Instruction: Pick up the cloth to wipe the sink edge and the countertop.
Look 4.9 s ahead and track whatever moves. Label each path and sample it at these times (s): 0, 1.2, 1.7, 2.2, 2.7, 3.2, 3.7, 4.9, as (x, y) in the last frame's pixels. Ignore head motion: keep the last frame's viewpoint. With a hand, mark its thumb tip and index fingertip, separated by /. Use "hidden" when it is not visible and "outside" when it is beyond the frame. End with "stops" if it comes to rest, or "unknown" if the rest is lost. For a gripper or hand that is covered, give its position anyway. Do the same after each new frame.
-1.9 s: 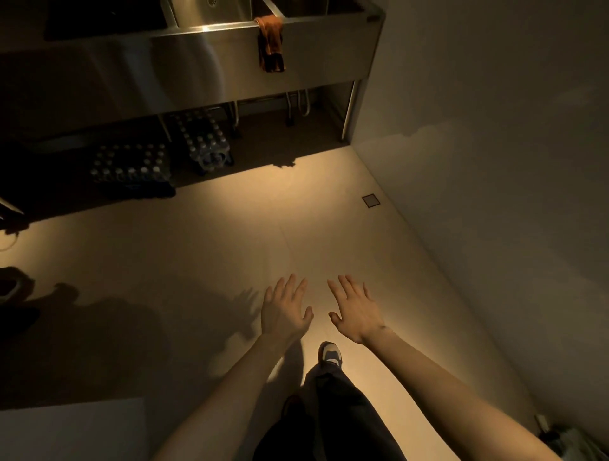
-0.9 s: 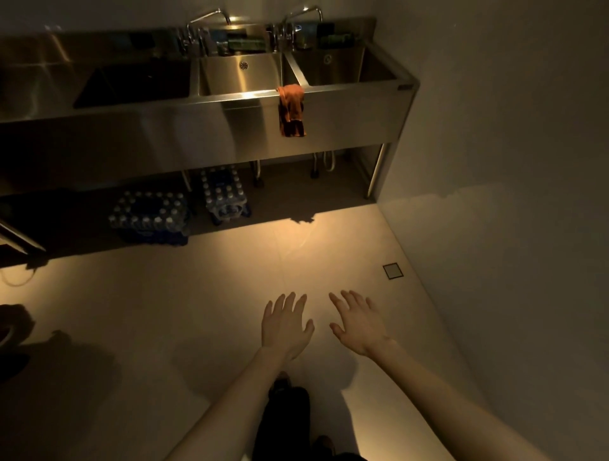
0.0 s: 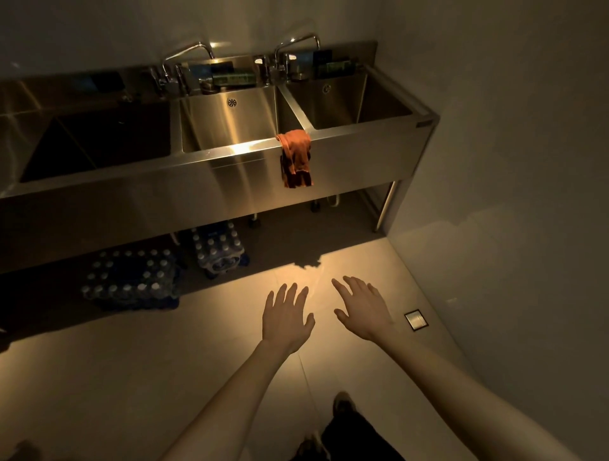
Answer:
orange-brown cloth: (296, 157) (296, 157) (296, 157) (298, 157) (299, 152) (315, 114) (313, 133) (319, 141)
left hand: (313, 308)/(306, 281) (292, 168)/(286, 156) (284, 137)/(280, 125) (291, 139)/(287, 131) (293, 140)/(292, 130) (301, 85)/(301, 83) (305, 117)/(303, 113) (306, 140)/(296, 133)
right hand: (332, 306)/(334, 276) (309, 171)/(306, 155) (297, 143)/(296, 126) (297, 145)/(291, 129) (305, 140)/(303, 133) (315, 84)/(314, 75) (313, 118)/(313, 109) (303, 126)/(311, 132)

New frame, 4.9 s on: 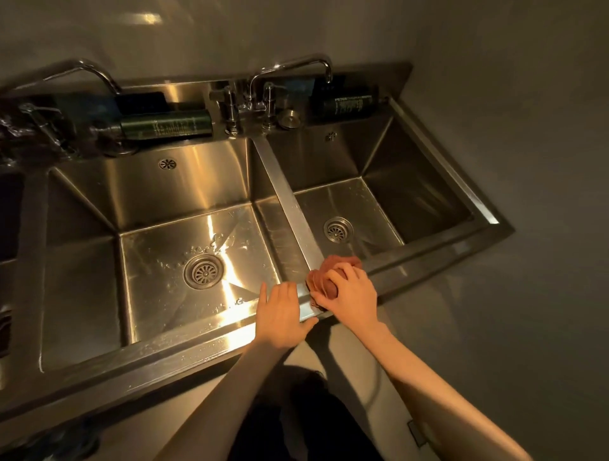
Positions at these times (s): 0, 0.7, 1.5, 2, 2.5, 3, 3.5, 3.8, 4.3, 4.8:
orange-brown cloth: (331, 277) (324, 277) (431, 240) (406, 252) (418, 247) (473, 222) (466, 217) (466, 216) (453, 202) (378, 259)
left hand: (318, 311)/(296, 279) (326, 313)/(300, 287) (402, 281)/(375, 257) (402, 273)/(379, 251) (421, 268)/(396, 240) (464, 248)/(446, 224) (467, 246)/(448, 222) (470, 248)/(446, 226) (458, 251)/(440, 226) (369, 272)/(350, 255)
right hand: (314, 291)/(326, 286) (331, 284)/(329, 271) (443, 241)/(443, 235) (422, 263)/(423, 249) (424, 257)/(427, 245) (477, 220)/(480, 214) (474, 220)/(474, 209) (472, 216)/(472, 207) (457, 207)/(458, 194) (393, 272)/(389, 259)

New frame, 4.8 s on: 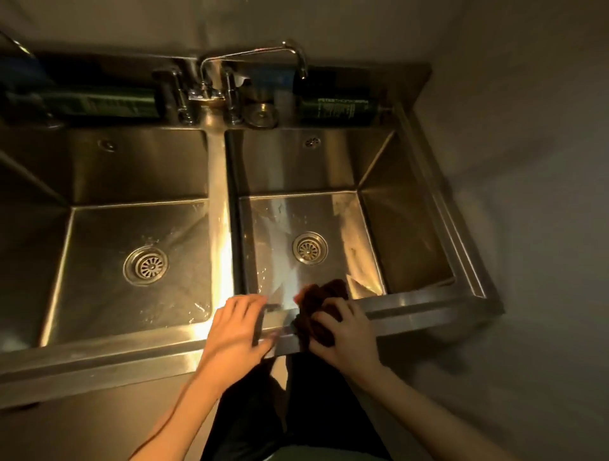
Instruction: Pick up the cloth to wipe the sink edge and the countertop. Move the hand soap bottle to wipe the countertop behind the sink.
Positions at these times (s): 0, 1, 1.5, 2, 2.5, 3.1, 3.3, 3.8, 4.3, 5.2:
orange-brown cloth: (319, 306) (223, 287) (218, 218) (215, 167) (210, 140) (236, 173) (268, 163) (284, 129) (293, 131) (261, 117)
round metal sink stopper: (262, 115) (262, 115) (262, 115) (262, 115) (262, 115) (262, 115) (262, 115) (265, 112) (267, 125) (237, 145)
left hand: (276, 334)/(268, 302) (215, 359)/(198, 333) (227, 292)/(206, 266) (237, 247)/(207, 223) (241, 245)/(211, 221) (222, 195)/(198, 180) (234, 159)/(226, 136) (257, 118)/(268, 102) (266, 122)/(270, 109) (235, 157)/(240, 145)
right hand: (307, 340)/(312, 319) (209, 310)/(221, 289) (206, 240)/(215, 216) (202, 185)/(214, 167) (202, 152)/(205, 132) (230, 186)/(232, 171) (262, 164)/(266, 145) (279, 138)/(283, 121) (289, 137)/(293, 119) (256, 126)/(256, 111)

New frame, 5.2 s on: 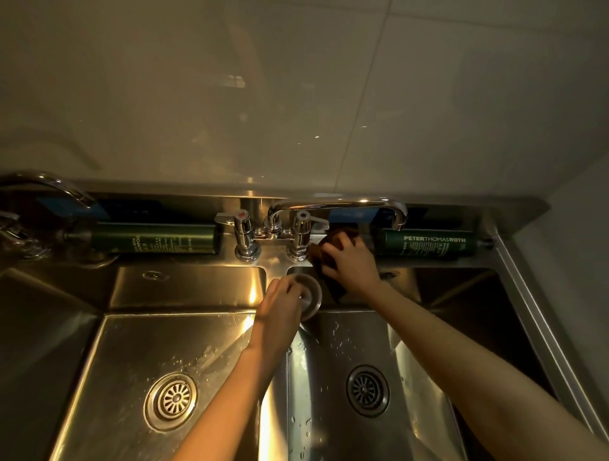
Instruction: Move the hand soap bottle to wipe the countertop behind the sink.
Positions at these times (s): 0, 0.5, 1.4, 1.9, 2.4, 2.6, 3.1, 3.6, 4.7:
orange-brown cloth: (329, 252) (362, 302) (413, 288) (462, 274) (515, 268) (517, 258) (465, 240) (382, 245) (398, 253)
round metal sink stopper: (301, 296) (321, 275) (332, 248) stops
dark green pump soap bottle: (428, 244) (428, 244) (428, 244) (428, 244) (427, 243) (426, 251) (393, 312) (375, 345) (368, 331)
left hand: (297, 314)/(306, 302) (317, 275)/(324, 265) (331, 250)/(338, 236) (391, 279)/(411, 263) (433, 249)/(441, 222) (432, 260)/(438, 232) (402, 346)/(408, 299) (389, 380)/(395, 333) (375, 367)/(389, 319)
right hand: (322, 264)/(323, 243) (358, 318)/(361, 299) (405, 304)/(410, 280) (455, 292)/(456, 268) (511, 284)/(511, 262) (516, 277)/(519, 257) (459, 243)/(465, 231) (370, 253)/(374, 229) (396, 268)/(394, 251)

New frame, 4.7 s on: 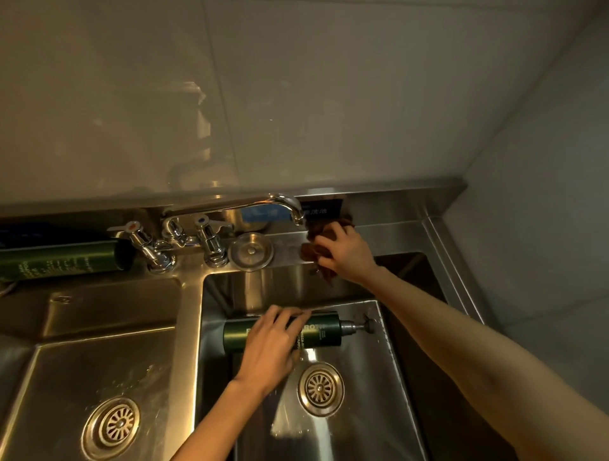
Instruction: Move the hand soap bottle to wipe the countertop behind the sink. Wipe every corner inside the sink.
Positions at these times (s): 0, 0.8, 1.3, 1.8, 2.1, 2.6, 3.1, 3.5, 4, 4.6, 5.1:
orange-brown cloth: (323, 247) (444, 257) (429, 239) (470, 318) (535, 452) outside outside (308, 444) (222, 336) (221, 307) (217, 325)
dark green pump soap bottle: (285, 333) (388, 198) (380, 195) (366, 202) (351, 239) stops
left hand: (297, 368)/(308, 317) (403, 213)/(385, 176) (394, 213)/(369, 184) (386, 244)/(354, 211) outside/(431, 443) outside outside (201, 431)/(187, 393) (195, 437)/(191, 393) (188, 441)/(189, 393) (199, 429)/(193, 391)
right hand: (320, 262)/(320, 245) (432, 274)/(429, 250) (424, 251)/(421, 231) (458, 340)/(460, 318) outside outside outside (296, 442)/(300, 419) (210, 323)/(218, 315) (211, 322)/(218, 297) (211, 323)/(218, 297)

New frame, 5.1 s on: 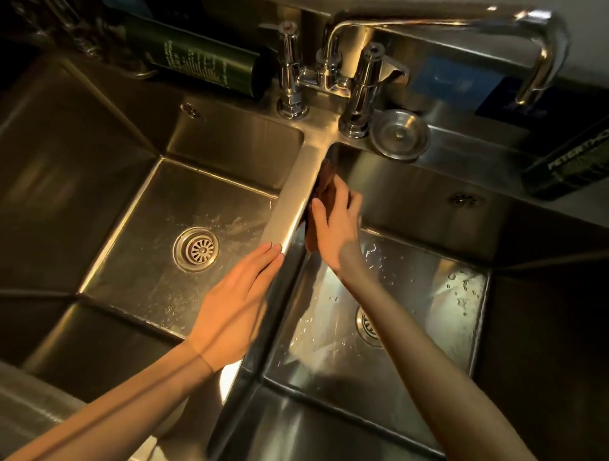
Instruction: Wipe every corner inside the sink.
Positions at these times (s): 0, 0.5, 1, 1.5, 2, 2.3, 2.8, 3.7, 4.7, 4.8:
orange-brown cloth: (322, 204) (304, 268) (298, 287) (278, 341) (265, 373) (265, 418) (317, 405) outside (402, 435) (403, 433)
left hand: (281, 289)/(283, 253) (275, 293)/(278, 256) (268, 292)/(278, 256) (279, 294)/(279, 256) (268, 290)/(279, 253) (271, 301)/(277, 258) (273, 316)/(278, 267) (268, 316)/(277, 266) outside outside
right hand: (318, 199)/(334, 176) (303, 251)/(311, 236) (297, 282)/(308, 274) (277, 335)/(295, 324) (260, 368)/(274, 343) (276, 431)/(276, 424) (311, 416)/(307, 402) outside (404, 449)/(397, 428) (402, 444)/(397, 423)

